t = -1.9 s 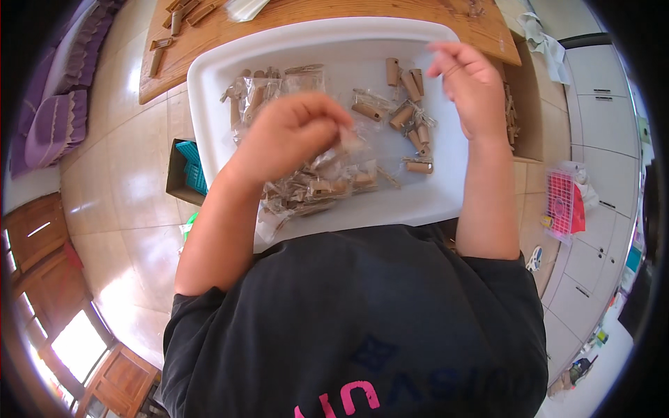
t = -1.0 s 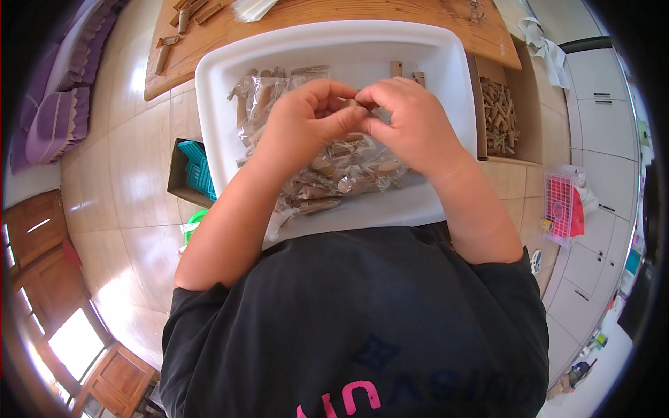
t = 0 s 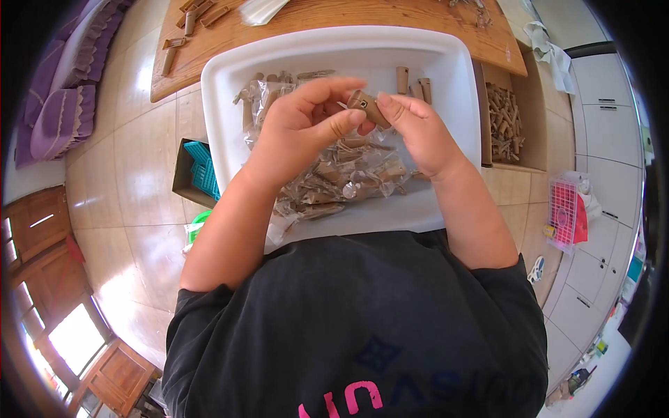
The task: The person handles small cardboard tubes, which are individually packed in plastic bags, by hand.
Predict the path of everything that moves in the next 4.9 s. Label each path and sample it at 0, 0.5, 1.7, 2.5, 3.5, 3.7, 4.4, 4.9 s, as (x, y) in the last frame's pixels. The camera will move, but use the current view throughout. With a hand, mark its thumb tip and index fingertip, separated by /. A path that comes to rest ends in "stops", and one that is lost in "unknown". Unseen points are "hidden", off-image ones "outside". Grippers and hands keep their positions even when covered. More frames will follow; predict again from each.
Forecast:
cardboard tube with metal clasp: (370, 109) (364, 100) (337, 83) (339, 77) (361, 102) (369, 95) (366, 97) (397, 77)
small clear plastic bag: hidden hidden hidden hidden hidden hidden (237, 4) (331, 101)
left hand: (351, 104)/(355, 82) (347, 99)/(344, 87) (316, 80)/(333, 91) (309, 75)/(332, 76) (346, 97)/(342, 94) (300, 32)/(278, 27) (219, 4)/(211, 6) (322, 101)/(315, 108)
right hand: (382, 95)/(362, 120) (372, 109)/(374, 95) (389, 111)/(384, 107) (394, 87)/(389, 92) (376, 107)/(369, 93) (382, 103)/(375, 90) (377, 103)/(372, 90) (412, 90)/(409, 70)

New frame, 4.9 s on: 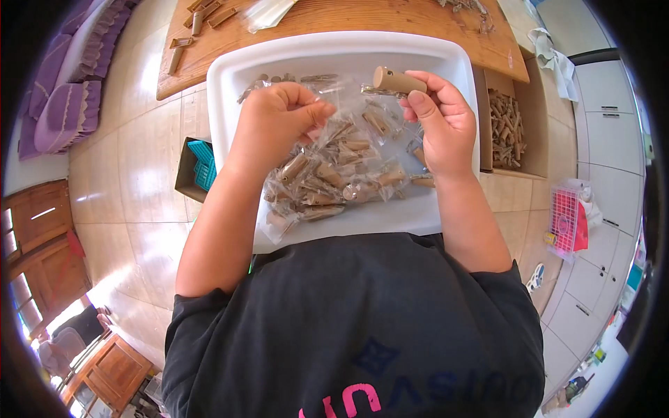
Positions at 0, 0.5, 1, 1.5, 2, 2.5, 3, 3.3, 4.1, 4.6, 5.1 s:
cardboard tube with metal clasp: (398, 82) (391, 94) (390, 99) (373, 117) (368, 117) (362, 110) (341, 135) (342, 137) (342, 132) (341, 131) (337, 130)
small clear plastic bag: (334, 104) (345, 109) (338, 113) (345, 128) (345, 130) (347, 131) (347, 133) (347, 134) (348, 130) (352, 130) (346, 126)
left hand: (326, 104)/(318, 111) (336, 117)/(326, 119) (337, 121)/(328, 122) (355, 138)/(351, 127) (358, 125)/(355, 124) (361, 115)/(358, 117) (354, 115)/(359, 111) (356, 118)/(359, 111) (348, 109)/(356, 105) (356, 125)/(358, 105) (349, 107)/(349, 97)
right hand: (413, 95)/(410, 75) (403, 108)/(402, 85) (402, 115)/(398, 89) (391, 119)/(380, 100) (387, 118)/(377, 101) (373, 116)/(368, 102) (374, 115)/(374, 112) (374, 113)/(379, 115) (373, 117)/(376, 107) (377, 108)/(387, 113) (371, 123)/(372, 105)

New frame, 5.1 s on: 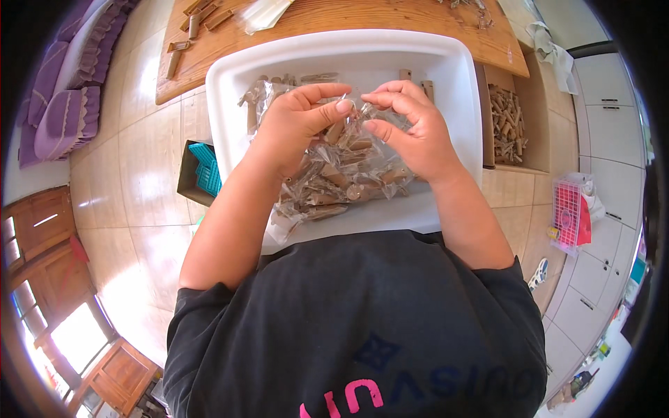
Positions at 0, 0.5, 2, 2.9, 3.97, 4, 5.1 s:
cardboard tube with metal clasp: (337, 130) (336, 128) (338, 140) (345, 142) (365, 149) (366, 149) (360, 136)
small clear plastic bag: (346, 125) (346, 124) (344, 139) (347, 140) (365, 147) (366, 147) (358, 133)
left hand: (348, 106)/(348, 96) (340, 99)/(348, 91) (360, 121)/(347, 94) (348, 107)/(354, 107) (359, 120)/(368, 116) (361, 121)/(369, 116) (336, 105)/(344, 102)
right hand: (371, 122)/(371, 104) (375, 122)/(384, 119) (365, 129)/(371, 121) (371, 122)/(366, 118) (367, 114)/(375, 108) (368, 112)/(378, 108) (383, 105)/(380, 105)

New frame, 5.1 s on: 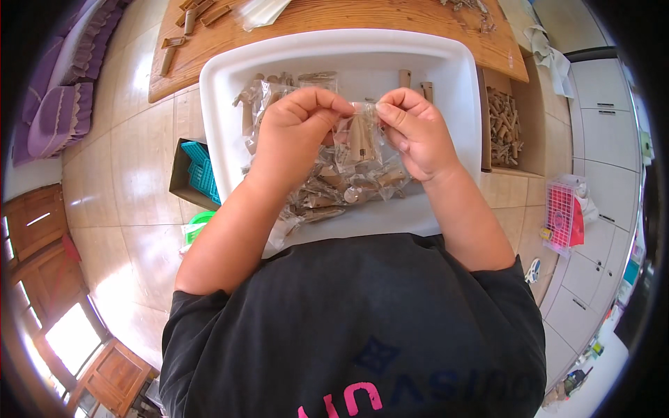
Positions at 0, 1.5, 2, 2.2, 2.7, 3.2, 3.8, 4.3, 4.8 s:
cardboard tube with metal clasp: (361, 139) (317, 195) stops
small clear plastic bag: (359, 136) (317, 194) stops
cardboard tube with metal clasp: (405, 79) (377, 82) (336, 82) (339, 83) (345, 90) (357, 104) (362, 103) (360, 102) (394, 80)
small clear plastic bag: hidden hidden hidden hidden hidden hidden hidden (229, 6) (329, 106)
left hand: (336, 106)/(345, 103) (342, 104)/(338, 81) (330, 87)/(329, 74) (329, 87)/(329, 75) (338, 98)/(337, 87) (344, 112)/(343, 92) (255, 8)/(230, 16) (223, 3)/(217, 3) (315, 104)/(308, 109)
right hand: (384, 107)/(381, 107) (393, 91)/(391, 73) (386, 112)/(379, 105) (385, 117)/(386, 111) (384, 108)/(384, 102) (379, 104)/(372, 100) (379, 107)/(373, 93) (377, 107)/(370, 95) (405, 93)/(408, 73)

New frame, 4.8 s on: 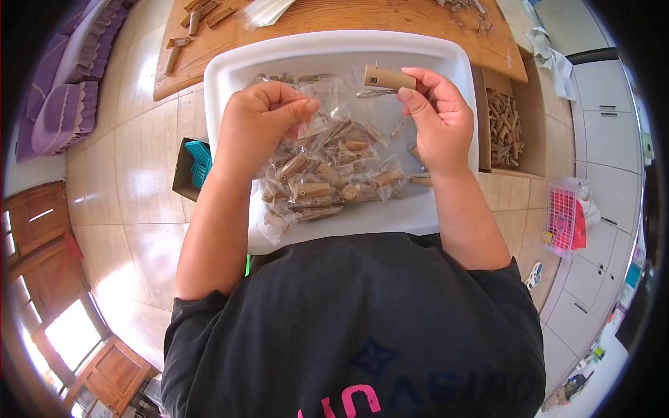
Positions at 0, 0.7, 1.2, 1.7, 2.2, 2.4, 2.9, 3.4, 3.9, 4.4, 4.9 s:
cardboard tube with metal clasp: (390, 79) (358, 117) (330, 126) (331, 133) (333, 134) (333, 134) (347, 137) (357, 150) (352, 153) (351, 151) (351, 131)
small clear plastic bag: (326, 104) (340, 123) (343, 114) (344, 123) (344, 122) (343, 120) (348, 130) (360, 146) (357, 148) (354, 146) (353, 123)
left hand: (313, 103)/(306, 108) (352, 125)/(350, 116) (341, 101)/(342, 98) (350, 111)/(346, 104) (346, 105)/(342, 104) (346, 102)/(343, 102) (344, 104)/(349, 104) (357, 119)/(361, 121) (355, 118)/(360, 119) (353, 117)/(360, 117) (332, 98)/(336, 94)
right hand: (401, 92)/(403, 72) (374, 118)/(368, 102) (376, 103)/(374, 98) (363, 117)/(365, 116) (363, 113)/(362, 110) (359, 117)/(360, 112) (366, 115)/(369, 109) (375, 95)/(380, 99) (377, 95)/(385, 95) (366, 108)/(376, 107) (414, 80)/(407, 78)

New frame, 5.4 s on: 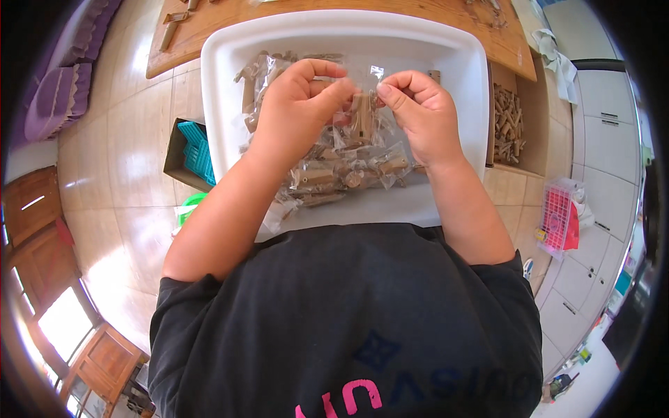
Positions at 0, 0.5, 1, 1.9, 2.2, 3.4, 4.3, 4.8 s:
cardboard tube with metal clasp: hidden hidden hidden (381, 87) (361, 82) (382, 82) (414, 70) (403, 79)
small clear plastic bag: hidden hidden hidden hidden hidden hidden (332, 80) (355, 85)
left hand: (342, 80)/(341, 76) (337, 88)/(346, 87) (339, 78)/(345, 82) (354, 89)/(348, 61) (351, 89)/(349, 71) outside (323, 73)/(318, 78) (338, 92)/(329, 94)
right hand: (385, 88)/(382, 89) (390, 90)/(385, 90) (377, 93)/(373, 94) (387, 83)/(381, 78) (399, 80)/(397, 81) (398, 88)/(392, 75) (426, 84)/(428, 63) (418, 87)/(417, 69)

